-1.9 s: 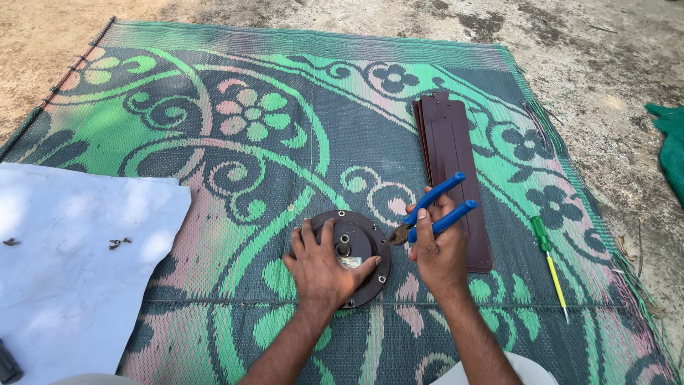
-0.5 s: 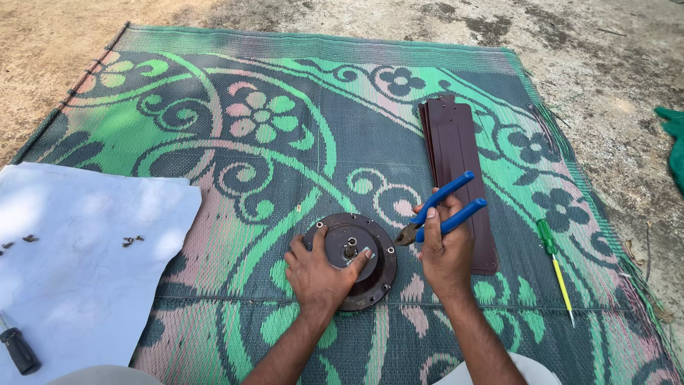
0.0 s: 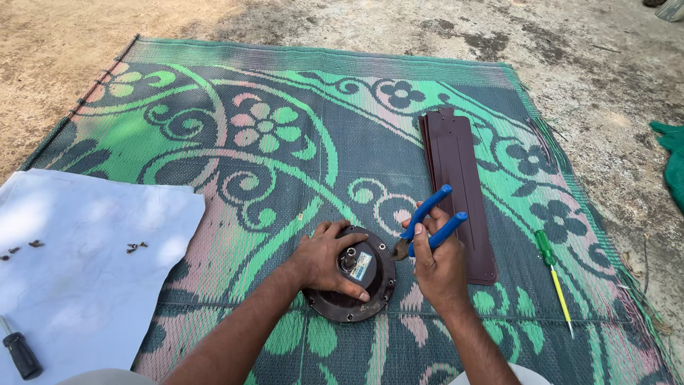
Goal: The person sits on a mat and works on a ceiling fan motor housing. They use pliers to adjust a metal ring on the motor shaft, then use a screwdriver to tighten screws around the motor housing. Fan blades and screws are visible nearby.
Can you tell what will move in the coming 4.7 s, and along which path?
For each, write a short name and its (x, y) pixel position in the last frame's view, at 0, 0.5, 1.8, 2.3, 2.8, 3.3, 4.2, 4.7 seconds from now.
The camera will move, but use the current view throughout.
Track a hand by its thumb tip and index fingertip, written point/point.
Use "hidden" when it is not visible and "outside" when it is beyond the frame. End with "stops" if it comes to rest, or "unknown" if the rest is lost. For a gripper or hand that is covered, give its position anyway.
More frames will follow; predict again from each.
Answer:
blue-handled pliers: (424, 228) (419, 231) (417, 239) (420, 241) (412, 240) (412, 241) (419, 248) (411, 253)
left hand: (361, 305)/(361, 237) (362, 305)/(361, 240) (376, 270)/(329, 239) (374, 263)/(323, 241) (359, 269)/(336, 233) (364, 268)/(337, 234) (359, 274)/(311, 232) (359, 277)/(322, 233)
right hand: (418, 226)/(420, 210) (416, 227)/(413, 214) (408, 235)/(409, 219) (417, 239)/(418, 224) (406, 240)/(408, 221) (405, 245)/(407, 228) (413, 248)/(412, 230) (400, 252)/(395, 240)

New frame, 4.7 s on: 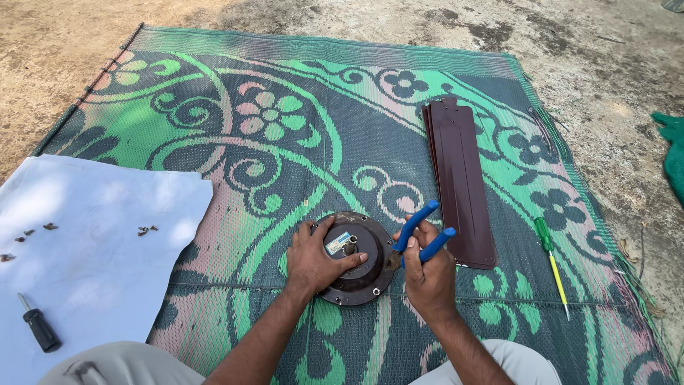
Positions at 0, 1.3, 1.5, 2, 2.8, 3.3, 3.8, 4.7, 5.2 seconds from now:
blue-handled pliers: (418, 238) (412, 249) (412, 245) (410, 259) (368, 285) (368, 285) (418, 256) (371, 220) (328, 196)
left hand: (365, 263)/(329, 220) (374, 260)/(330, 223) (373, 260)/(329, 223) (341, 248)/(310, 220) (308, 246)/(311, 245) (307, 246)/(310, 246) (326, 243)/(305, 247) (332, 253)/(305, 247) (333, 251)/(307, 246)
right hand: (406, 237)/(402, 226) (407, 248)/(405, 230) (409, 249)/(408, 233) (409, 258)/(406, 237) (370, 272)/(368, 247) (369, 269)/(367, 247) (428, 240)/(430, 224) (378, 210)/(380, 195) (339, 194)/(341, 178)

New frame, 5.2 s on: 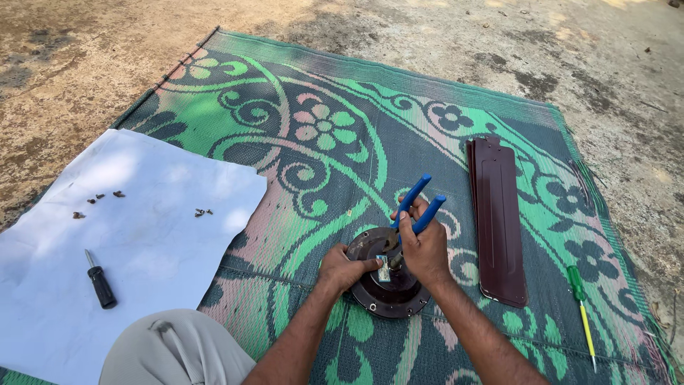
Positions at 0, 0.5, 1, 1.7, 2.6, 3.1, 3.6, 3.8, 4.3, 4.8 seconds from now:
round dark brown fan motor housing: (388, 272) (390, 274) (389, 271) (380, 272) (383, 272) (372, 247) (364, 236) stops
blue-handled pliers: (413, 215) (467, 222) (473, 269) (449, 260) (464, 258) stops
left hand: (380, 267)/(352, 258) (379, 266)/(350, 255) (377, 265)/(353, 257) (374, 263)/(349, 256) (351, 250)/(352, 251) (339, 224)/(338, 222) (331, 212)/(330, 209) stops
right hand: (403, 214)/(403, 200) (460, 213)/(461, 202) (485, 261)/(467, 256) (436, 269)/(436, 241) (430, 262)/(429, 270) (419, 236)/(416, 247) (405, 226)/(405, 235) (407, 227)/(406, 235) (405, 220)/(406, 231) (402, 222)/(401, 236)

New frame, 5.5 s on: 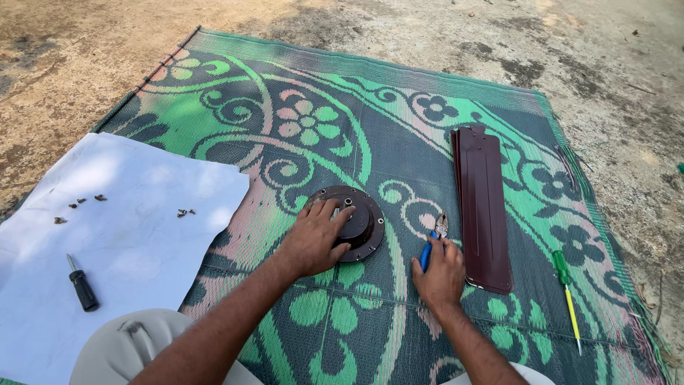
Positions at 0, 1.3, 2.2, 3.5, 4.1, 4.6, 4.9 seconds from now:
blue-handled pliers: (435, 238) (441, 222) (532, 262) (529, 278) stops
green and yellow screwdriver: (566, 292) (566, 292) (566, 292) (351, 210) (269, 228) (278, 248) (281, 233)
left hand: (346, 248)/(347, 206) (356, 229)/(363, 196) (522, 265)/(514, 262) (333, 158)/(345, 171) (271, 175)/(276, 186) (281, 172)/(278, 186) (278, 161)/(275, 176)
right hand: (413, 259)/(433, 238) (426, 245)/(446, 230) (528, 276)/(546, 266) (364, 228)/(352, 233) (286, 228)/(290, 227) (304, 235)/(296, 247) (315, 236)/(309, 254)

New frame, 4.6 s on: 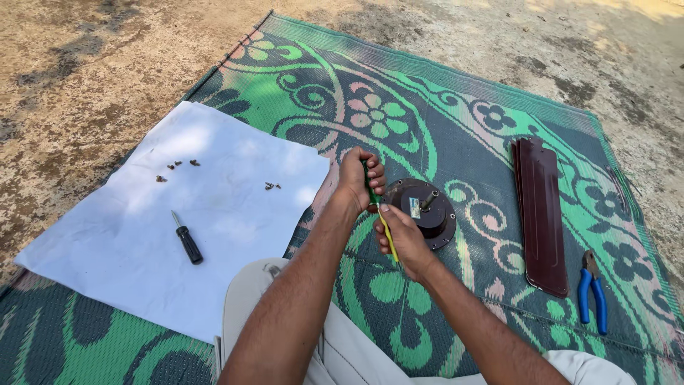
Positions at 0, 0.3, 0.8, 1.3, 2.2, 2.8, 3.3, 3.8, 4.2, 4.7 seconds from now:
green and yellow screwdriver: (379, 214) (390, 199) (382, 202) (345, 174) (276, 153) (244, 132) (275, 140) (282, 160) (302, 165) (408, 175)
left hand: (369, 153)/(366, 164) (370, 142)/(367, 155) (373, 133)/(369, 146) (331, 125)/(338, 136) (265, 117)/(273, 134) (196, 155)/(200, 160) (264, 180)/(263, 173) (268, 178)/(267, 177) (279, 164)/(274, 164) (375, 165)/(382, 168)
right hand: (386, 210)/(376, 220) (400, 211)/(391, 226) (389, 207)/(382, 228) (343, 162)/(333, 180) (278, 133)/(261, 148) (253, 119)/(248, 132) (271, 132)/(287, 144) (272, 158)/(290, 167) (287, 164)/(306, 177) (382, 166)/(384, 166)

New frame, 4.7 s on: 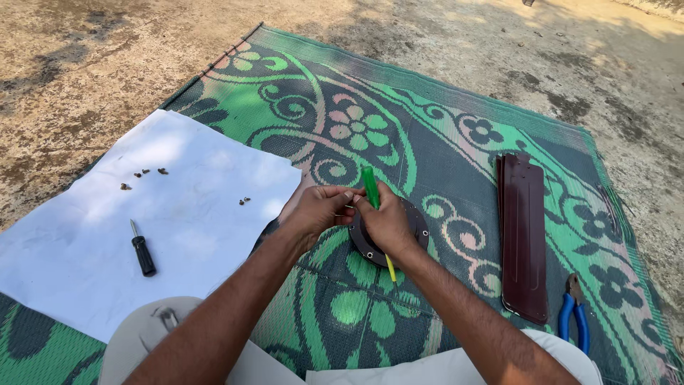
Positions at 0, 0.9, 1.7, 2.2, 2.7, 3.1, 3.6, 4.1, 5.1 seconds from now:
round dark brown fan motor housing: (390, 232) (390, 232) (398, 237) (380, 256) stops
green and yellow screwdriver: (378, 214) (462, 219) (451, 242) (453, 270) (445, 249) (441, 246) (445, 263) (437, 270) (437, 266)
small metal screw: hidden (432, 215) hidden hidden (420, 254) (419, 252) (418, 251) (414, 244) (414, 242)
left hand: (350, 193)/(359, 196) (419, 207)/(420, 205) (364, 217)/(351, 202) (343, 238)/(340, 232) (377, 270)/(387, 213) (395, 279)/(403, 240) (411, 266)/(389, 210) (405, 258)/(396, 225) (403, 249)/(391, 217)
right hand: (356, 197)/(360, 195) (440, 214)/(438, 216) (441, 241)/(451, 255) (426, 249)/(426, 262) (425, 247)/(421, 254) (422, 248)/(418, 249) (419, 242)/(414, 248) (420, 237)/(413, 246) (420, 235)/(414, 247)

